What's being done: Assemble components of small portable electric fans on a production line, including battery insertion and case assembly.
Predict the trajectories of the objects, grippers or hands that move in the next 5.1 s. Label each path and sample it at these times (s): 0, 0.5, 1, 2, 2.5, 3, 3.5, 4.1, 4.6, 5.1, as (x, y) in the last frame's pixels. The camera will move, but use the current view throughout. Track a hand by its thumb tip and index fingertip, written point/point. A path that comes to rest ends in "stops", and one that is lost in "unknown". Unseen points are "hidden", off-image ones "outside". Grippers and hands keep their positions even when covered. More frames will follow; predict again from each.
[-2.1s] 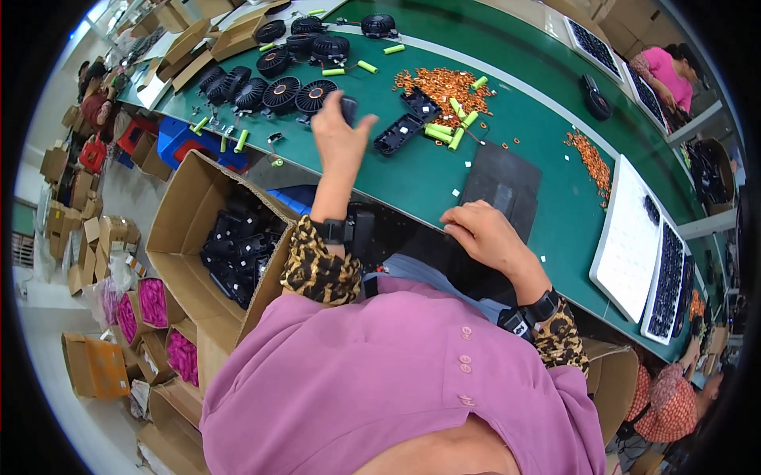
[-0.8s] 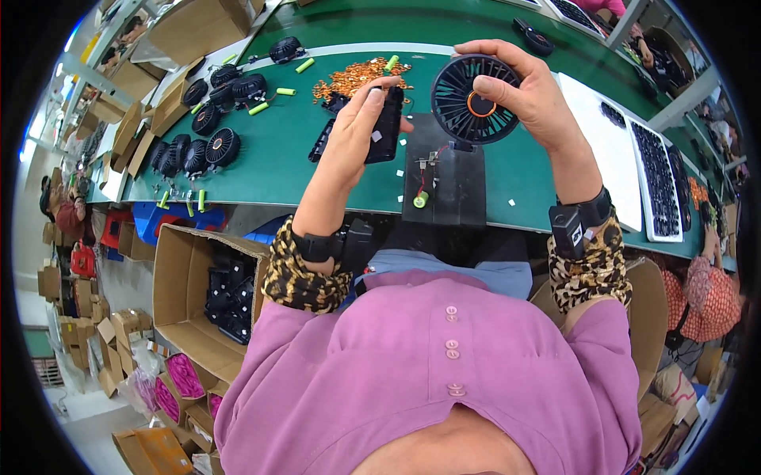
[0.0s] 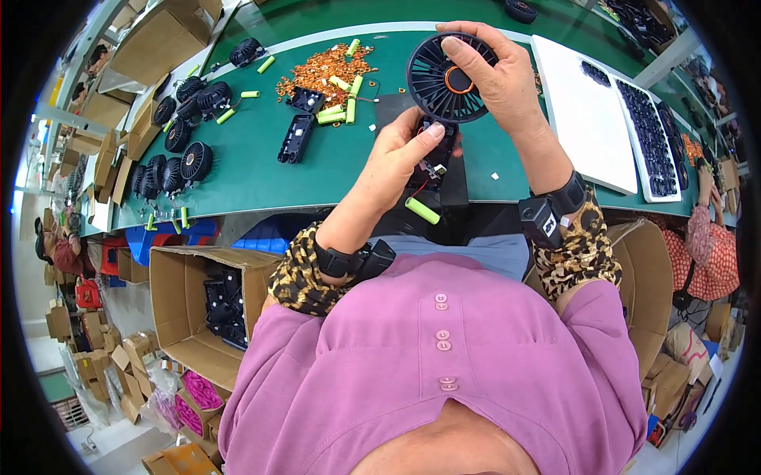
round black fan head with copper ring: (454, 77) (435, 99) (407, 100) stops
dark open fan handle casing: (436, 147) (433, 158) (427, 156) stops
lime green wired battery: (422, 210) (441, 220) (424, 208) (455, 146) (461, 135) hidden hidden (446, 139) (449, 154) (452, 172)
left hand: (440, 119)/(451, 120) (440, 153)/(424, 134) (418, 172)/(420, 130) (411, 147)/(410, 139) (407, 148)/(403, 134) (409, 157)/(406, 142) (411, 156)/(403, 146) (409, 155)/(404, 146) (414, 140)/(416, 132) (404, 148)/(424, 140)
right hand: (444, 46)/(441, 34) (420, 80)/(419, 72) (406, 78)/(416, 65) (431, 149)/(441, 140) (438, 133)/(441, 131) (434, 134)/(439, 133) (426, 136)/(431, 134) (429, 138)/(434, 137) (428, 138)/(434, 138) (464, 157)/(461, 148)

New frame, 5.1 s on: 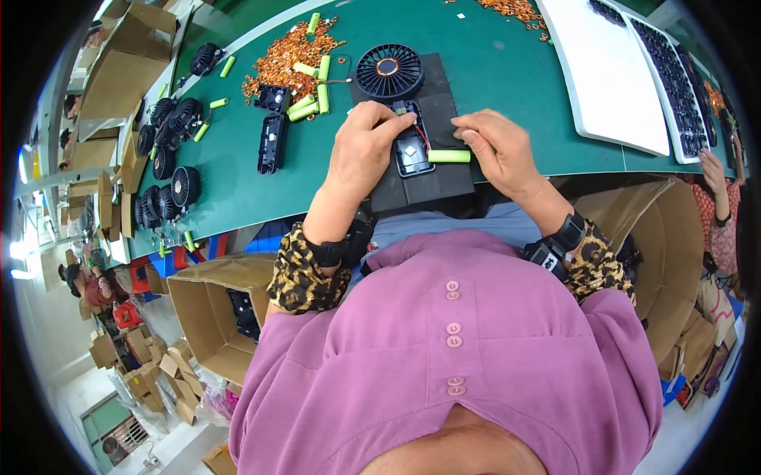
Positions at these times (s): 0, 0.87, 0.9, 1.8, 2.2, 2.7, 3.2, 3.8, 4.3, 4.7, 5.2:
lime green wired battery: (448, 156) (448, 156) (448, 156) (448, 156) (441, 153) (430, 136) (415, 134) (407, 140) (404, 144) stops
left hand: (392, 129)/(412, 117) (391, 135)/(408, 118) (391, 135)/(408, 118) (385, 136)/(405, 114) (403, 137)/(436, 123) (408, 137)/(407, 124) (401, 121)/(404, 113) (401, 124)/(405, 118) (397, 125)/(403, 118) (356, 114)/(359, 105) (342, 44)/(347, 39)
right hand: (462, 133)/(457, 121) (436, 173)/(429, 131) (436, 173)/(430, 132) (448, 164)/(448, 130) (460, 159)/(456, 140) (449, 129)/(436, 115) (436, 151)/(424, 128) (426, 163)/(414, 143) (420, 164)/(410, 141) (419, 159)/(405, 139) (466, 7)/(466, 3)

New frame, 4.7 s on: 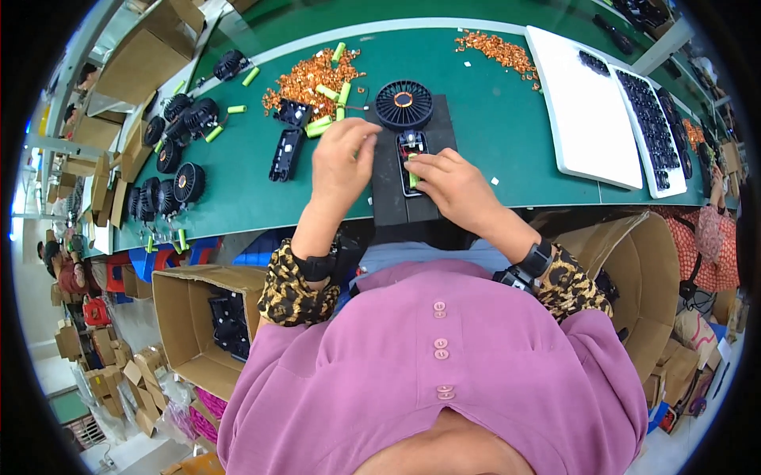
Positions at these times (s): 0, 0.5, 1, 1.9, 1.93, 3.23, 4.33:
dark navy handle cover: (593, 63) (593, 63) (593, 63) (593, 63) (593, 63) (593, 63) (573, 48)
small copper-colored part: hidden hidden (364, 83) (397, 147) (397, 147) (402, 144) (393, 150)
small copper-colored part: hidden hidden hidden hidden hidden (430, 139) (427, 156)
left hand: (370, 139)/(375, 130) (360, 75)/(365, 72) (361, 88)/(361, 83) (392, 148)/(393, 142) (393, 147)/(393, 142) (397, 147)/(397, 143) (363, 170)/(365, 162)
right hand: (421, 186)/(412, 166) (473, 57)/(473, 53) (462, 48)/(461, 46) (451, 145)/(453, 141) (452, 145)/(453, 142) (433, 138)/(439, 139) (576, 60)/(577, 51)

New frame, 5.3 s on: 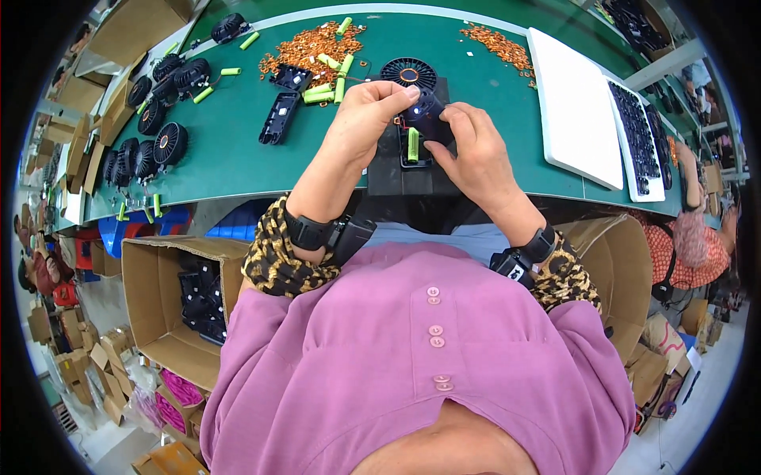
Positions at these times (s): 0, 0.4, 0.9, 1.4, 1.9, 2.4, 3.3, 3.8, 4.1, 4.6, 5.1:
round black fan head with copper ring: (408, 75) (408, 75) (408, 75) (408, 75) (408, 75) (408, 75) (408, 75) (413, 76) (417, 77) (424, 78) outside
dark open fan handle casing: (414, 140) (414, 140) (414, 140) (414, 140) (414, 140) (414, 140) (414, 140) (417, 143) (419, 145) (424, 149) outside
dark navy handle cover: (428, 118) (412, 125) (392, 125) (383, 128) (373, 129) (344, 126) (338, 116) (389, 128) (417, 136) (460, 151) outside
left hand: (418, 88)/(419, 100) (389, 137)/(389, 132) (398, 167)/(402, 156) (398, 166)/(400, 156) (402, 168)/(406, 157) (403, 170)/(403, 161) (388, 153)/(393, 147) (452, 104)/(455, 87) (443, 114)/(444, 70) (413, 175)/(405, 117) (382, 176)/(386, 134)
right hand: (434, 148)/(444, 114) (435, 148)/(440, 121) (414, 139)/(428, 112) (419, 139)/(430, 112) (418, 141)/(429, 112) (418, 133)/(427, 112) (422, 139)/(425, 122) (394, 111)/(394, 75) (387, 93)/(395, 52) (415, 67)/(419, 59) outside

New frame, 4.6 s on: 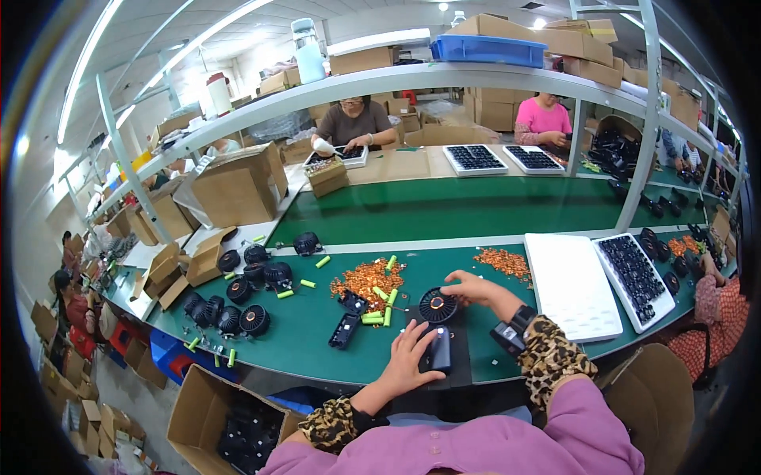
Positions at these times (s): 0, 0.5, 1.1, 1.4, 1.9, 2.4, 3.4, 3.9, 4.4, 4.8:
round black fan head with copper ring: (438, 305) (477, 212) (509, 207) stops
dark open fan handle casing: (439, 351) (455, 188) (462, 125) stops
dark navy handle cover: (440, 348) (455, 183) (461, 125) stops
empty white foam tray: (571, 286) (571, 286) (571, 286) (564, 291) (567, 295) (562, 302) (451, 247) (419, 184) (400, 167) (400, 167)
white foam tray of dark handle covers: (378, 40) (378, 40) (378, 40) (378, 40) (385, 41) (380, 34) (197, 99) (97, 187) (317, 251) (462, 254)
left hand: (439, 372)/(432, 331) (416, 374)/(420, 343) (415, 349)/(413, 324) (357, 93)/(355, 97) (375, 43)/(379, 58) (374, 25)/(375, 32) outside unknown
right hand: (442, 290)/(446, 281) (474, 211)/(475, 215) (543, 289)/(549, 293) (581, 334)/(584, 356) (591, 351)/(597, 364) (600, 351)/(597, 358) (521, 250)/(519, 260) (455, 193)/(453, 200) (423, 199)/(407, 219) (546, 246)/(534, 260)

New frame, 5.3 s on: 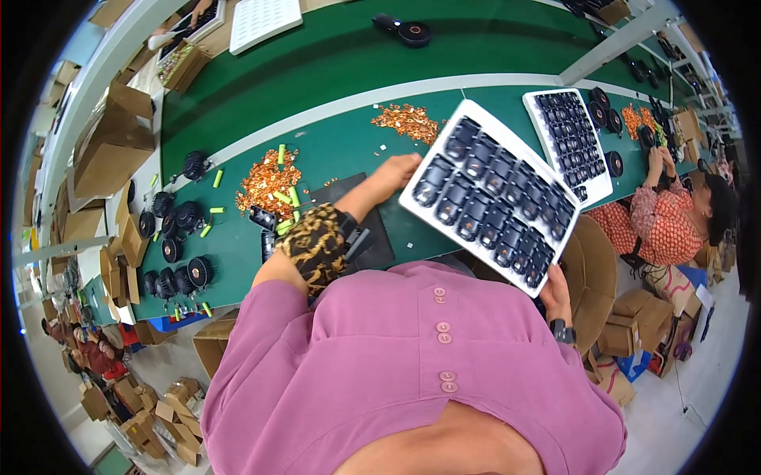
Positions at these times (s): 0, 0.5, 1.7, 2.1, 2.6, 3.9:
white foam tray of dark handle covers: (491, 197) (514, 208) (496, 178) stops
left hand: (418, 159)/(427, 166) (456, 143)/(462, 129) (410, 146)/(415, 130) (416, 271)/(427, 258) (421, 266)/(424, 252) (424, 248)/(429, 232)
right hand: (550, 263)/(540, 248) (532, 278)/(527, 262) (481, 238)/(483, 234) (468, 255)/(469, 255) (440, 277)/(445, 268) (553, 345)/(564, 344)

